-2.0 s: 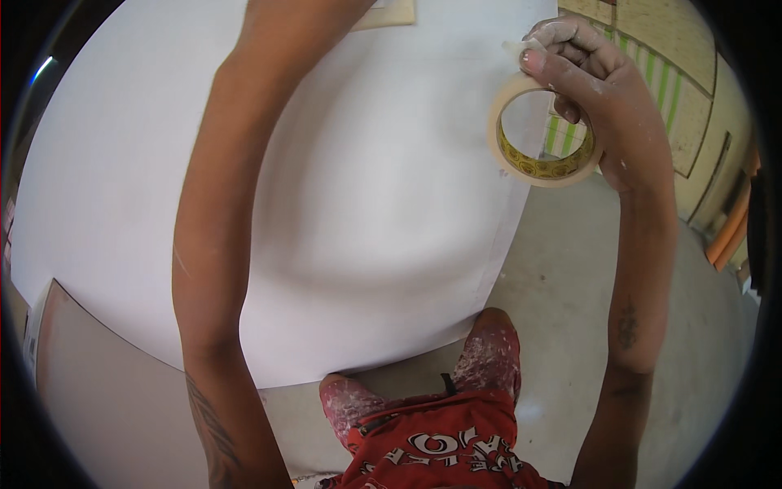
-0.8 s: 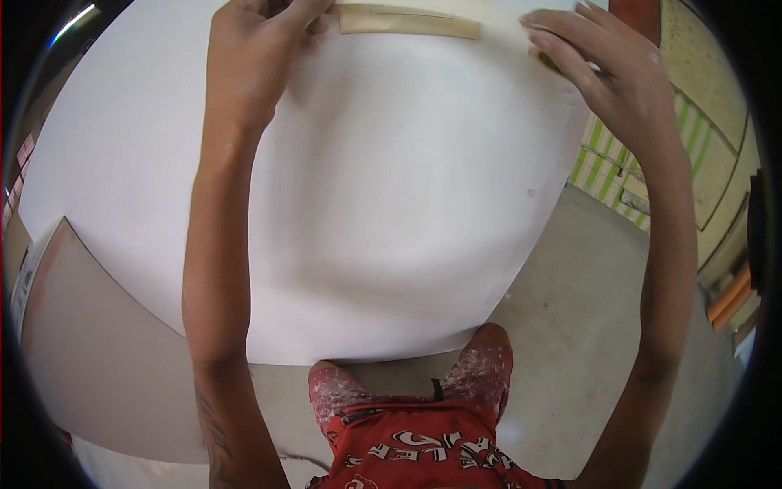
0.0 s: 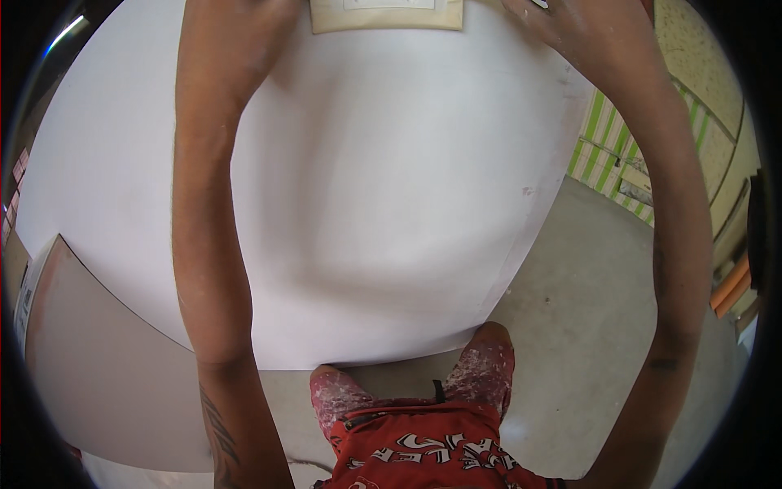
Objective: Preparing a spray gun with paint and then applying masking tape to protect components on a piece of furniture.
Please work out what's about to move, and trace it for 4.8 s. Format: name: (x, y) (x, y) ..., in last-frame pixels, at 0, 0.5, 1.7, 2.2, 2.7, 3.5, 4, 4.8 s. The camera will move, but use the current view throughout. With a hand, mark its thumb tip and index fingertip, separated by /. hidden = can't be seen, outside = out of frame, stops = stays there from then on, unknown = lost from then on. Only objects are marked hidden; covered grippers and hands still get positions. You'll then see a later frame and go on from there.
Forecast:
roll of masking tape: outside outside (567, 30) (561, 36) (581, 107) (588, 211) (565, 240) (492, 35)
right hand: outside outside outside outside outside (567, 163)/(574, 160) (551, 212)/(557, 205) outside

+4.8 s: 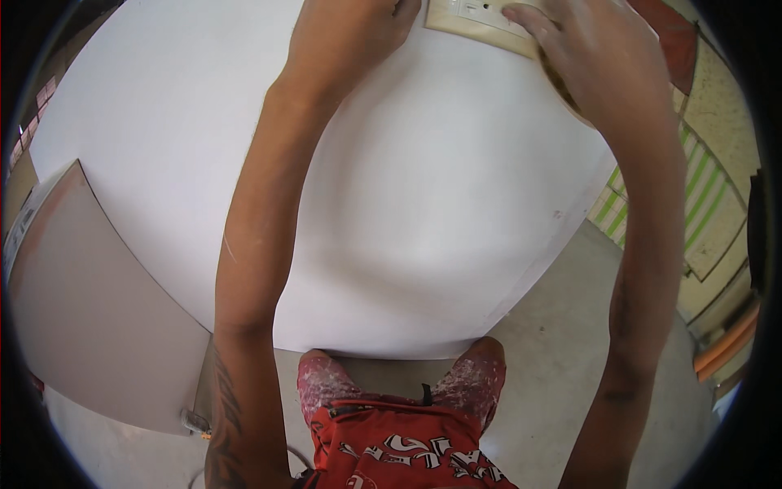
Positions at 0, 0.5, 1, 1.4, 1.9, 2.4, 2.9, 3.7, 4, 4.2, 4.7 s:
roll of masking tape: (562, 76) hidden hidden hidden (588, 195) (598, 229) (586, 216) (581, 88) (581, 71) stops
left hand: outside outside outside (349, 14)/(355, 13) (409, 342)/(424, 345) (432, 333)/(444, 338) (534, 192)/(517, 171) outside/(431, 14) outside outside outside/(421, 5)
right hand: (543, 8)/outside (523, 27)/outside (552, 47)/outside (511, 34)/outside (564, 178)/(571, 72) (574, 216)/(596, 136) (548, 222)/(577, 137) (575, 92)/(557, 56) (570, 62)/(551, 30) (565, 55)/(550, 31) (560, 58)/(554, 38)

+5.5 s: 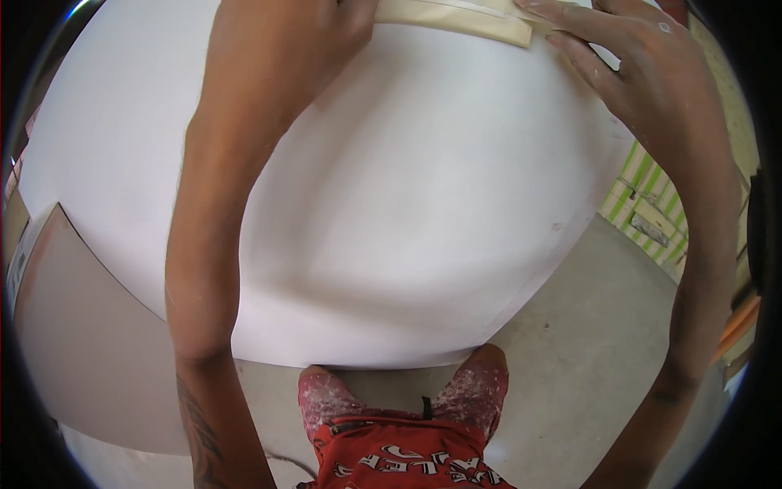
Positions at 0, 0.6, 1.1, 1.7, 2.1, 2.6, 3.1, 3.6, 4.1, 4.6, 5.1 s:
roll of masking tape: (593, 55) (584, 45) (570, 46) (617, 74) (618, 72) (622, 116) (621, 157) (634, 221) (599, 219) (575, 162) (609, 82)
left hand: outside (348, 23)/outside (443, 60)/outside outside outside outside (526, 5)/outside outside (546, 152)/(533, 103) (431, 59)/(415, 62) outside
right hand: (571, 49)/(561, 28) (564, 37)/(554, 17) (559, 33)/(550, 18) (577, 20)/(579, 12) (577, 15)/(583, 11) (564, 17)/(575, 20) (605, 107)/(615, 85) (643, 151)/(644, 135) (571, 183)/(577, 127) (538, 166)/(535, 84) (581, 73)/(562, 37)

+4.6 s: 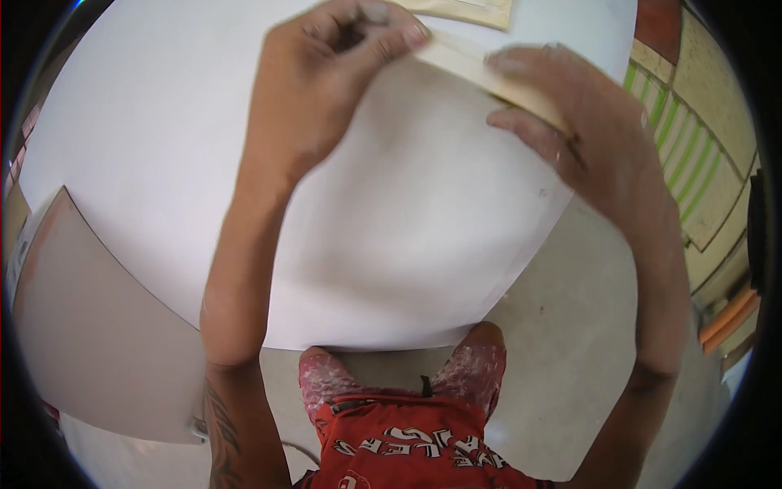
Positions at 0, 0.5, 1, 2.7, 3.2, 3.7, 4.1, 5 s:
roll of masking tape: (538, 112) (569, 57) (560, 48) (554, 43) (554, 44) (554, 46) (551, 47) (542, 38)
left hand: (422, 41)/(411, 45) outside outside (356, 0)/outside outside outside/(349, 0) (332, 25)/(329, 23) (475, 28)/(439, 30)
right hand: (509, 120)/(500, 55) (545, 51)/(530, 23) (537, 37)/(532, 20) (530, 37)/(527, 21) unknown

